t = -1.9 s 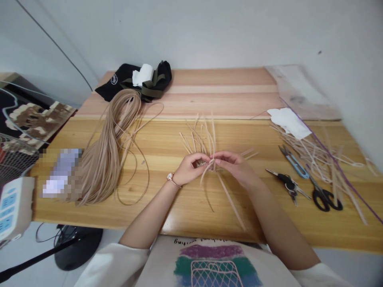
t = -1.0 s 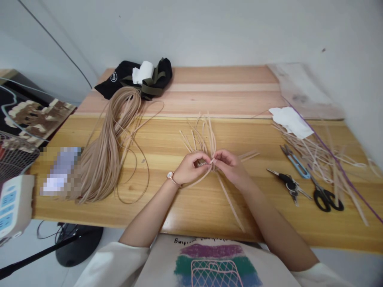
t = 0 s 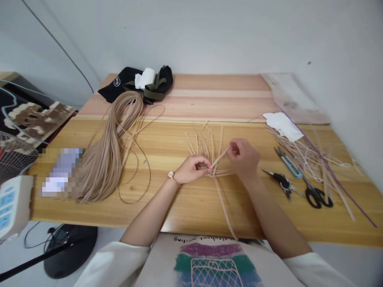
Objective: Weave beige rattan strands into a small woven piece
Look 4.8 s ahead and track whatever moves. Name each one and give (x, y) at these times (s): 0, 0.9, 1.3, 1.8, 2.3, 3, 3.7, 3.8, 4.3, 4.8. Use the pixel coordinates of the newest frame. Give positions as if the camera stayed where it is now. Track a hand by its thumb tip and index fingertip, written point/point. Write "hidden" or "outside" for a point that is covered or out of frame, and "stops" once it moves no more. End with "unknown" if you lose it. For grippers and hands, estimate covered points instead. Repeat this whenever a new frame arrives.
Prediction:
small beige woven rattan piece: (212, 170) (209, 167) (210, 166) (211, 165) (208, 163) (208, 161) (208, 162) (209, 162) (211, 164) (212, 164)
left hand: (212, 171)/(210, 169) (204, 166)/(207, 164) (206, 167)/(208, 163) (210, 171)/(211, 163) (213, 165)/(207, 163) (209, 159)/(207, 160) (208, 156)/(204, 154) (209, 156)/(204, 155) (211, 158)/(204, 158) (210, 155)/(204, 156)
right hand: (232, 147)/(228, 145) (209, 160)/(214, 166) (212, 161)/(215, 162) (213, 159)/(217, 160) (215, 160)/(217, 160) (214, 160)/(217, 159) (215, 162)/(214, 160) (216, 162)/(213, 160) (222, 157)/(222, 156) (224, 156)/(224, 156)

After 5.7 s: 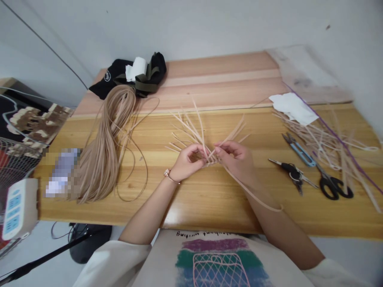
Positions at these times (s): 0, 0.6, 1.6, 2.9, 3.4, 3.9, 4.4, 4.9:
small beige woven rattan piece: (211, 159) (211, 159) (212, 158) (206, 157) (206, 162) (220, 163) (219, 163) (218, 159)
left hand: (209, 162)/(209, 156) (205, 162)/(212, 155) (209, 161)/(216, 159) (205, 150)/(204, 150) (210, 152)/(209, 150) (222, 165)/(224, 158) (222, 168)/(222, 156) (221, 160)/(218, 150)
right hand: (216, 149)/(214, 148) (220, 147)/(225, 138) (220, 147)/(222, 153) (282, 133)/(265, 149) (231, 150)/(223, 145) (226, 148)/(218, 145) (233, 141)/(233, 146) (225, 161)/(222, 158)

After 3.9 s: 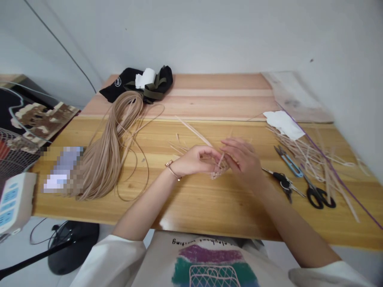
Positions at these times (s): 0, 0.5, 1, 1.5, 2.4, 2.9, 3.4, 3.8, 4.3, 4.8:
small beige woven rattan piece: (219, 167) (217, 167) (217, 164) (213, 165) (210, 162) (210, 165) (210, 168) (209, 168) (207, 157) (204, 154)
left hand: (221, 169)/(223, 162) (220, 171)/(221, 161) (220, 164)/(218, 155) (217, 160)/(215, 155) (212, 166)/(215, 168) (214, 179)/(221, 182) (209, 171)/(211, 167) (207, 172)/(209, 170) (207, 163)/(210, 162) (206, 159)/(205, 150)
right hand: (225, 154)/(218, 151) (231, 148)/(231, 152) (223, 166)/(220, 163) (217, 170)/(212, 163) (216, 170)/(206, 168) (215, 176)/(215, 176) (211, 171)/(213, 169) (211, 166)/(213, 165) (206, 148)/(207, 150) (200, 144)/(203, 139)

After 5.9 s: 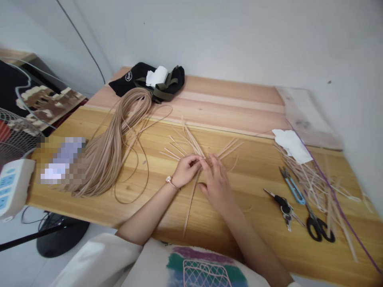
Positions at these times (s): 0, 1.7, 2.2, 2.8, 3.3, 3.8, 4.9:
small beige woven rattan piece: (202, 163) (204, 166) (207, 167) (208, 164) (209, 158) (209, 159) (209, 166)
left hand: (204, 162)/(205, 161) (208, 167)/(205, 166) (209, 166)/(205, 166) (211, 162)/(208, 162) (208, 157)/(208, 156) (209, 159)/(209, 158) (212, 168)/(208, 166)

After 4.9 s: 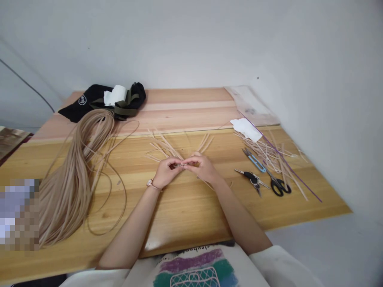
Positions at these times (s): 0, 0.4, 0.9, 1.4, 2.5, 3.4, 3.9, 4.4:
bunch of keys with black fob: (253, 179) (253, 179) (253, 179) (251, 180) (268, 165) (169, 110) (168, 91) (162, 99)
white toilet paper roll: (116, 95) (116, 95) (116, 95) (116, 95) (116, 95) (115, 93) (131, 97) (149, 101)
left hand: (187, 166)/(184, 166) (191, 168)/(190, 168) (188, 166)/(187, 165) (186, 163)/(185, 162) (184, 159)/(184, 159) (122, 102)/(112, 102) unknown
right hand: (184, 166)/(182, 164) (186, 152)/(177, 144) (247, 166)/(246, 161) (252, 179)/(250, 176) (254, 143)/(259, 152) (157, 113)/(157, 116) (155, 92)/(156, 94) (151, 99)/(149, 97)

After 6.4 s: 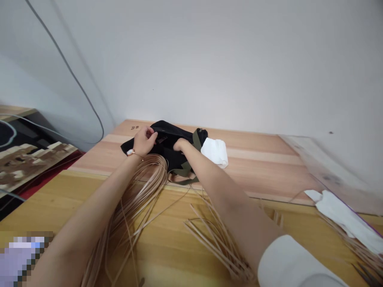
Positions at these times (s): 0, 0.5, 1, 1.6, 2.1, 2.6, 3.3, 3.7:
small beige woven rattan piece: (244, 273) (244, 273) (244, 273) (244, 273) (244, 273) (253, 270) outside outside
black bag with olive straps: (166, 143) (164, 142) (147, 139) (150, 143) stops
left hand: (157, 134)/(154, 134) (174, 151)/(171, 150) (169, 148)/(164, 143) (142, 103)/(141, 105) (266, 278)/(259, 273) (251, 279)/(249, 259) outside/(247, 276) outside

